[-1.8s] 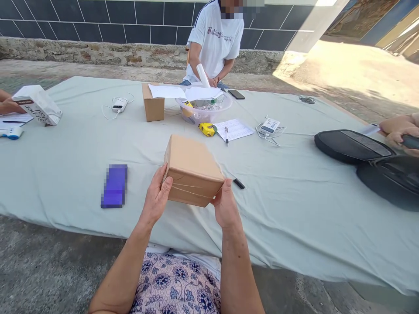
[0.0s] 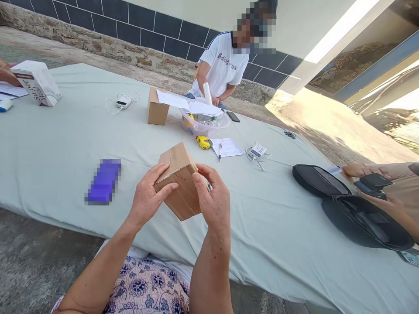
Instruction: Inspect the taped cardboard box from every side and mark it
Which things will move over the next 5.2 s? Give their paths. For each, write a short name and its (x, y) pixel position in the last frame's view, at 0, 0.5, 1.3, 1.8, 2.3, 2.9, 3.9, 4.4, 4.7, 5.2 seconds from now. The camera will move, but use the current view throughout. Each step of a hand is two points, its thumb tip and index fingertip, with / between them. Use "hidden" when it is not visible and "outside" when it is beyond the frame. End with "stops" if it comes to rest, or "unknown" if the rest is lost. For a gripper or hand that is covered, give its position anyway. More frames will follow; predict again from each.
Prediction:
taped brown cardboard box: (181, 181) (178, 183) (181, 186) (179, 186) (179, 186) (180, 187) (186, 177) (186, 167) stops
black marker pen: hidden (209, 192) (220, 214) (205, 218) (220, 220) (240, 224) (219, 200) (214, 195) stops
left hand: (176, 182)/(170, 165) (168, 179)/(163, 166) (176, 185)/(169, 170) (176, 186)/(169, 171) (175, 187)/(167, 171) (171, 185)/(164, 170) (167, 179)/(162, 168) (165, 179)/(163, 170) (164, 185)/(163, 175) (105, 173)/(101, 166)
right hand: (200, 171)/(198, 167) (205, 199)/(206, 195) (209, 229)/(219, 201) (194, 217)/(194, 206) (209, 217)/(211, 206) (224, 219)/(227, 208) (209, 201)/(213, 184) (197, 187)/(202, 174) (196, 189)/(199, 178) (214, 195)/(218, 188)

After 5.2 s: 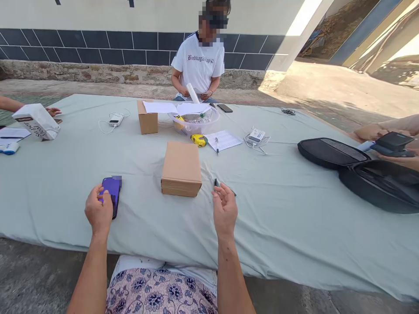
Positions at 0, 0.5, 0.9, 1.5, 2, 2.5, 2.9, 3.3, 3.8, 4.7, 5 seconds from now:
taped brown cardboard box: (181, 169) (181, 169) (181, 169) (181, 169) (181, 169) (181, 169) (181, 169) (181, 169) (181, 169) (183, 175) (181, 183)
smartphone with purple screen: (111, 194) (118, 195) (134, 201) (133, 205) (157, 201) (161, 203) (139, 196) (114, 198) stops
left hand: (107, 192)/(102, 185) (111, 191)/(107, 195) (120, 195)/(124, 200) (126, 197)/(124, 201) (146, 197)/(146, 199) (148, 200)/(148, 202) (127, 196)/(128, 196) (101, 195)/(104, 195) (137, 189)/(135, 181) (160, 200)/(160, 191) (162, 206)/(155, 192)
right hand: (215, 193)/(218, 184) (204, 196)/(203, 189) (178, 204)/(176, 197) (167, 210)/(165, 203) (165, 227)/(169, 209) (161, 232)/(165, 225) (158, 233)/(161, 217) (174, 223)/(172, 214) (197, 204)/(200, 195) (201, 207)/(207, 196) (207, 209)/(209, 199)

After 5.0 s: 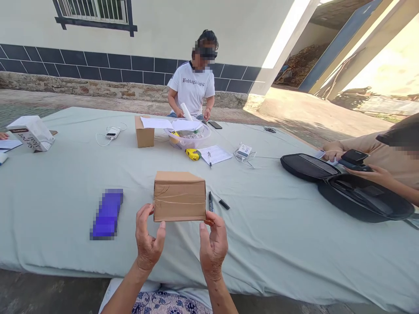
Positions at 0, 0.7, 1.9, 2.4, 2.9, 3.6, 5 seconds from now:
taped brown cardboard box: (179, 196) (166, 187) (180, 205) (176, 202) (169, 199) (172, 206) (152, 203)
left hand: (160, 220)/(153, 205) (153, 212)/(139, 198) (162, 228)/(156, 209) (155, 224)/(151, 206) (139, 214)/(136, 203) (144, 207)/(142, 211) (126, 209)/(115, 190)
right hand: (204, 223)/(205, 212) (177, 217)/(169, 200) (204, 215)/(202, 206) (199, 209)/(195, 201) (205, 205)/(203, 196) (194, 216)/(209, 193) (175, 238)/(196, 202)

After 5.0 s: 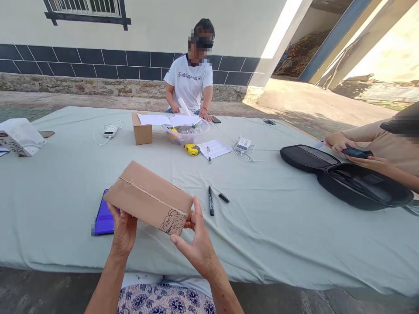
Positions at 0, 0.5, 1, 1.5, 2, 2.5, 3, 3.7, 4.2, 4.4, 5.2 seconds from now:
taped brown cardboard box: (150, 199) (155, 193) (155, 192) (164, 196) (168, 198) (168, 199) (153, 198) (173, 212) (185, 232) (186, 232) (172, 215)
left hand: (124, 207)/(114, 188) (152, 209)/(129, 195) (155, 211)/(133, 194) (157, 213)/(148, 192) (146, 206)/(154, 197) (136, 204)/(160, 194) (131, 210)/(150, 194) (137, 213)/(158, 209) (149, 223)/(168, 225) (150, 221)/(174, 228) (131, 218)/(142, 204)
right hand: (175, 233)/(195, 197) (168, 228)/(179, 201) (171, 227)/(178, 203) (194, 218)/(190, 208) (199, 215)/(196, 209) (201, 214)/(196, 206) (174, 230)/(179, 207) (216, 230)/(207, 202) (227, 210)/(226, 194) (229, 209)/(222, 196) (218, 207)/(211, 203)

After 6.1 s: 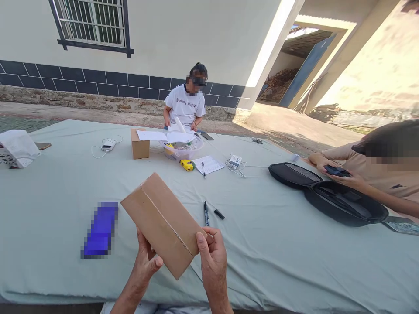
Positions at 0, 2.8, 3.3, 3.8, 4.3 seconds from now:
taped brown cardboard box: (164, 223) (150, 211) (158, 199) (176, 200) (169, 202)
left hand: (156, 254)/(146, 216) (133, 231)/(145, 217) (128, 207)/(155, 197) (141, 204)/(170, 195) (145, 216)/(164, 203)

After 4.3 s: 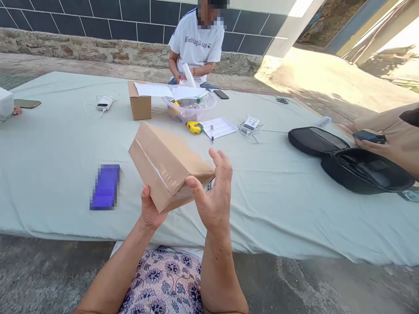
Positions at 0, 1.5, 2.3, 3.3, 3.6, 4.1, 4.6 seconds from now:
taped brown cardboard box: (170, 167) (176, 175) (164, 166) (175, 155) (166, 156) (161, 152) (163, 151)
left hand: (143, 181)/(165, 168) (149, 174)/(173, 169) (134, 170)/(158, 162) (168, 186)/(156, 162) (166, 185)/(161, 167) (163, 187)/(164, 172) (162, 189)/(155, 168)
right hand: (187, 174)/(208, 149) (199, 184)/(204, 157) (176, 188)/(206, 150) (203, 170)/(204, 161) (199, 171)/(195, 166) (187, 175)/(187, 165) (197, 173)/(187, 166)

